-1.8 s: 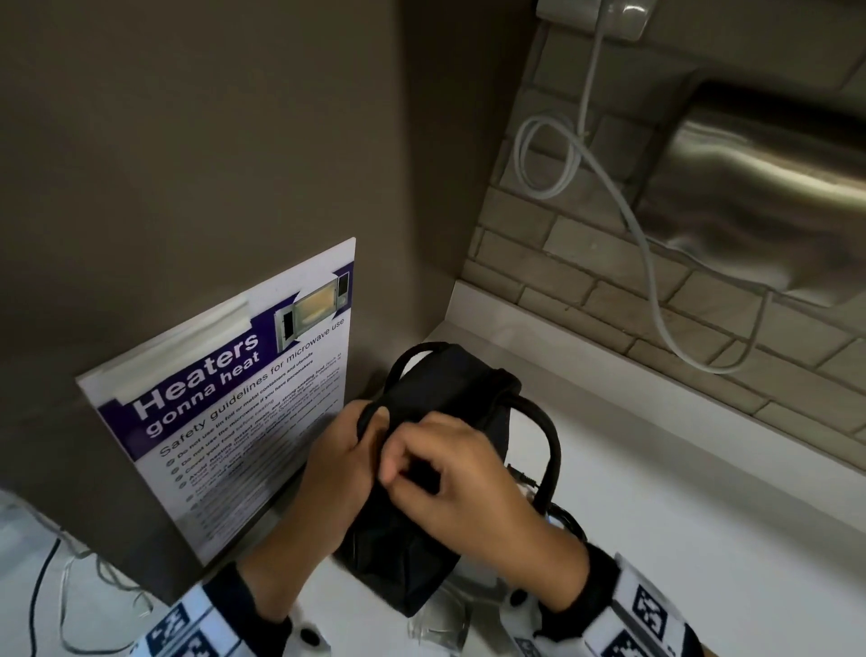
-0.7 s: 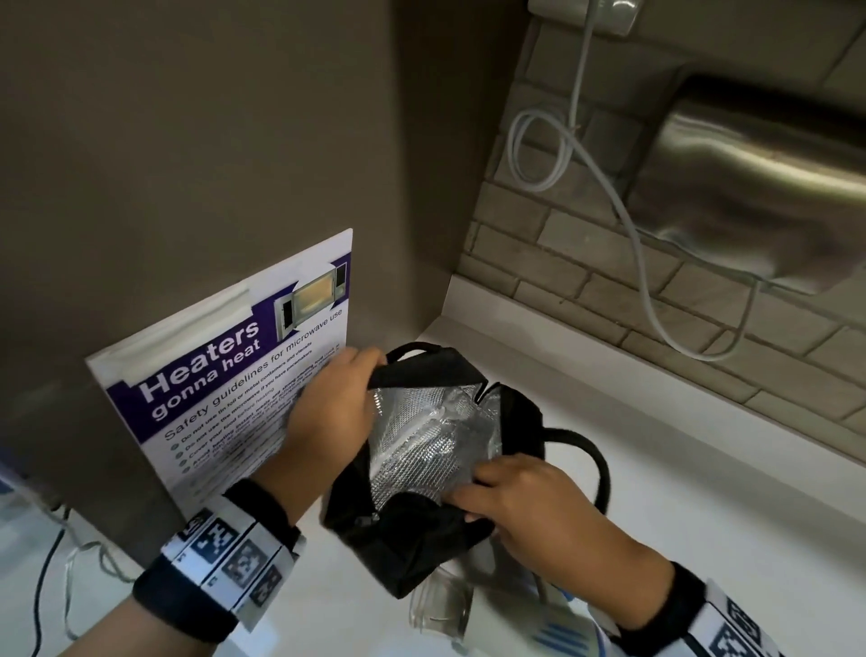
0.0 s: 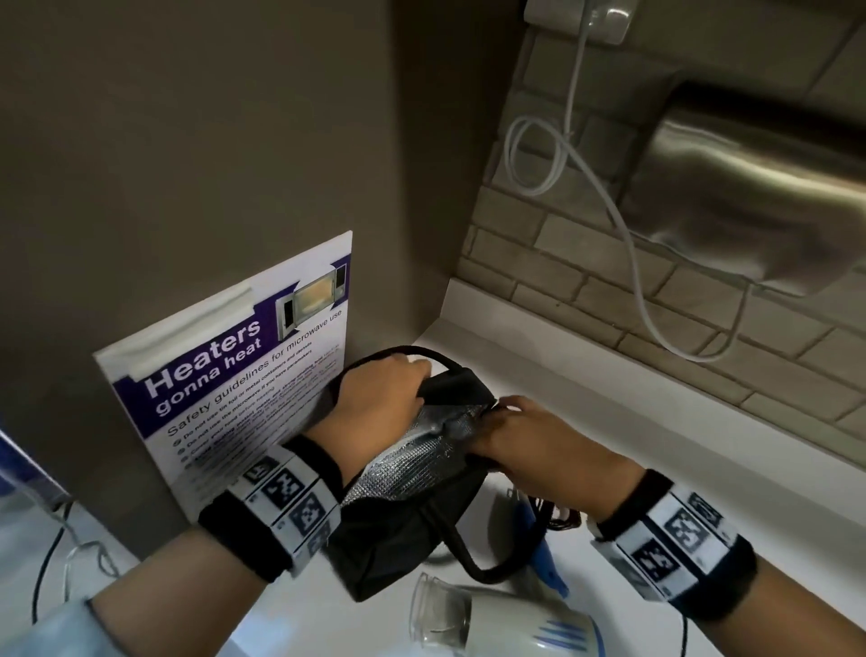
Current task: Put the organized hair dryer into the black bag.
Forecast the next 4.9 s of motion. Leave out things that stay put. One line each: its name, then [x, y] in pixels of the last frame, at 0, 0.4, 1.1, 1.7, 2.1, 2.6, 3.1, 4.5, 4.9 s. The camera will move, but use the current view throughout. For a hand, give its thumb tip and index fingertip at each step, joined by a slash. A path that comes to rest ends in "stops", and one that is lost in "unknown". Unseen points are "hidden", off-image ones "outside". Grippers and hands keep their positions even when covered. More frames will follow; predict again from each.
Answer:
black zippered bag: [409, 477] [420, 473] [433, 488] [424, 476] [424, 476] [424, 476] [416, 492] [406, 503] [419, 500]
white and blue hair dryer: [525, 612] [525, 612] [525, 612] [544, 638] [616, 643] [662, 560] [542, 418] [393, 473] [394, 461]
left hand: [418, 397]/[421, 380] [377, 379]/[396, 368] [512, 408]/[514, 408] outside/[553, 603] outside/[629, 589] [626, 619]/[651, 472] [421, 412]/[414, 383] [389, 412]/[386, 413] [380, 407]/[378, 409]
right hand: [499, 460]/[463, 454] [537, 467]/[501, 469] [574, 457]/[559, 429] [564, 532]/[548, 509] [612, 491]/[603, 490] [640, 516]/[600, 481] [565, 399]/[566, 354] [446, 477]/[411, 433] [471, 405]/[462, 411]

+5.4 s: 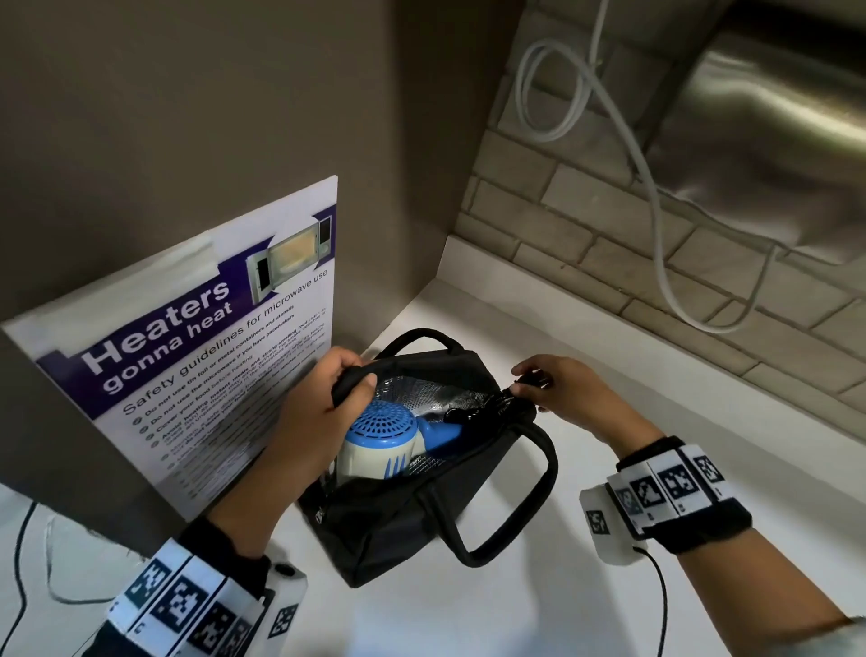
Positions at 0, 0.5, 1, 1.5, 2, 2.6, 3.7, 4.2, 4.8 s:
black zippered bag: [410, 470] [402, 474] [407, 468] [419, 466] [414, 464] [405, 467] [414, 448] [412, 458] [433, 456]
left hand: [374, 380]/[367, 382] [376, 376]/[369, 382] [373, 376]/[370, 379] [376, 376]/[367, 378] [418, 396]/[411, 358] [390, 382]/[387, 361] [343, 483]/[345, 488] [367, 430]/[342, 450] [388, 468]/[368, 471]
right hand: [509, 387]/[513, 375] [444, 405]/[419, 402] [462, 382]/[475, 364] [476, 379]/[471, 335] [453, 376]/[490, 391] [419, 450]/[440, 465] [339, 491]/[328, 431] [373, 438]/[378, 438] [398, 435]/[404, 446]

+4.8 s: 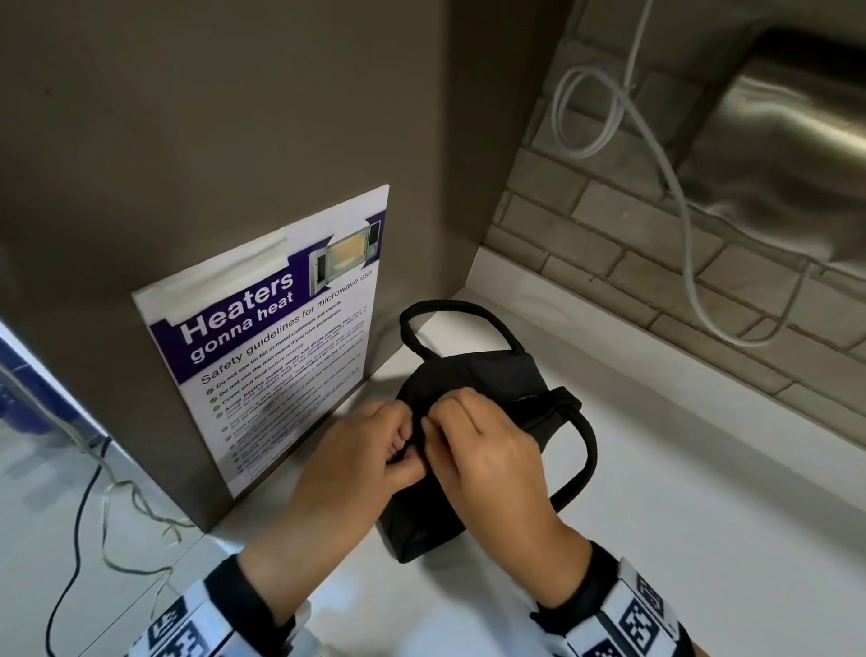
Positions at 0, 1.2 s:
left hand: [421, 455]/[404, 454] [374, 468]/[348, 461]
right hand: [433, 423]/[438, 433] [564, 388]/[559, 389]

